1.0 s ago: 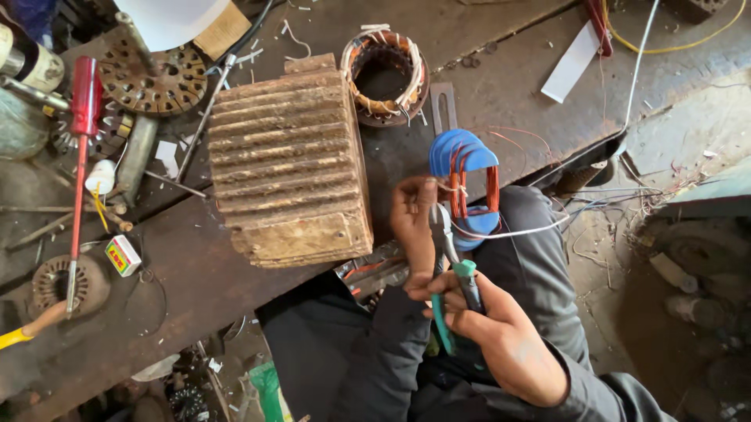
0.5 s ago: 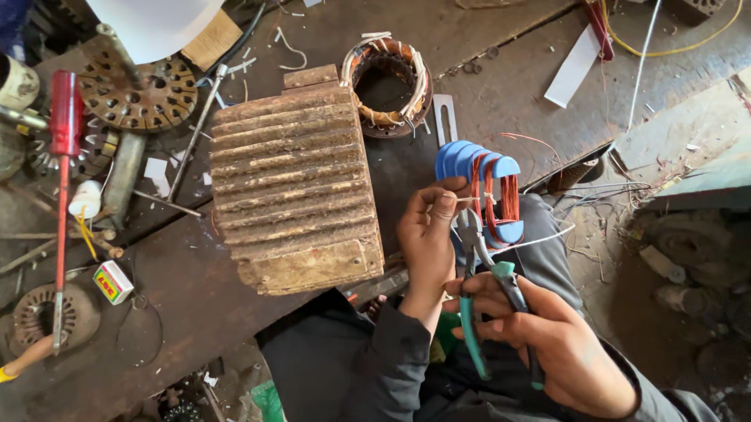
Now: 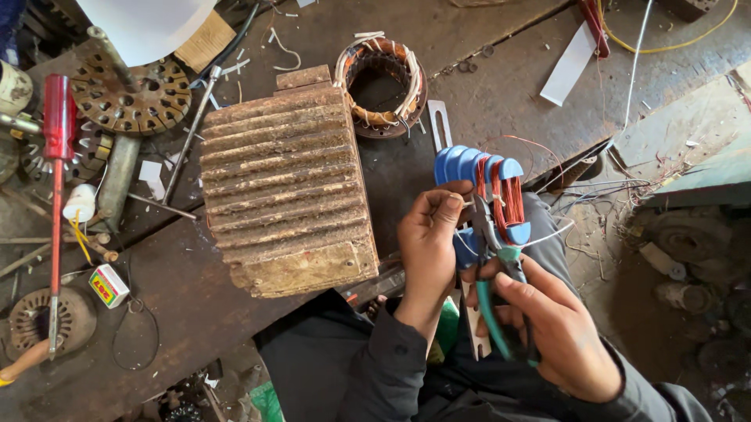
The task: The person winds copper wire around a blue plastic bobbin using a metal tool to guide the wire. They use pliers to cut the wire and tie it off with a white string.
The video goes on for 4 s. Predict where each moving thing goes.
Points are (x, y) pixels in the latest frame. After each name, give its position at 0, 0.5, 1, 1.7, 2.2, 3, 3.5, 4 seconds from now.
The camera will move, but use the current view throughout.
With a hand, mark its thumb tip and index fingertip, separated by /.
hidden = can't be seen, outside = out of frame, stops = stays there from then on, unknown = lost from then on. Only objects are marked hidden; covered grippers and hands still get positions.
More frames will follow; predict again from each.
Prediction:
green-handled cutting pliers: (495, 256) (485, 261) (498, 286) (454, 210) (534, 117) (622, 13) (641, 32) (641, 32)
blue bobbin with copper coil: (483, 199) (478, 205) (480, 204) (470, 175) (467, 208) (458, 198) (491, 205) (507, 241)
white string: (537, 240) (541, 246) (540, 249) (599, 227) (677, 242) (631, 142) (660, 169) (707, 212)
left hand: (454, 196)/(463, 194) (449, 204)/(455, 202) (424, 198)/(440, 197) (429, 212)/(437, 201) (390, 196)/(417, 205) (373, 186)/(392, 208) (408, 203)/(423, 218) (472, 233)/(483, 233)
right hand: (507, 278)/(476, 271) (491, 266)/(480, 292) (481, 309)/(470, 306) (470, 247)/(465, 211) (636, 248)/(658, 229) (633, 49)/(645, 25) (551, 234)/(573, 201) (473, 315)/(531, 272)

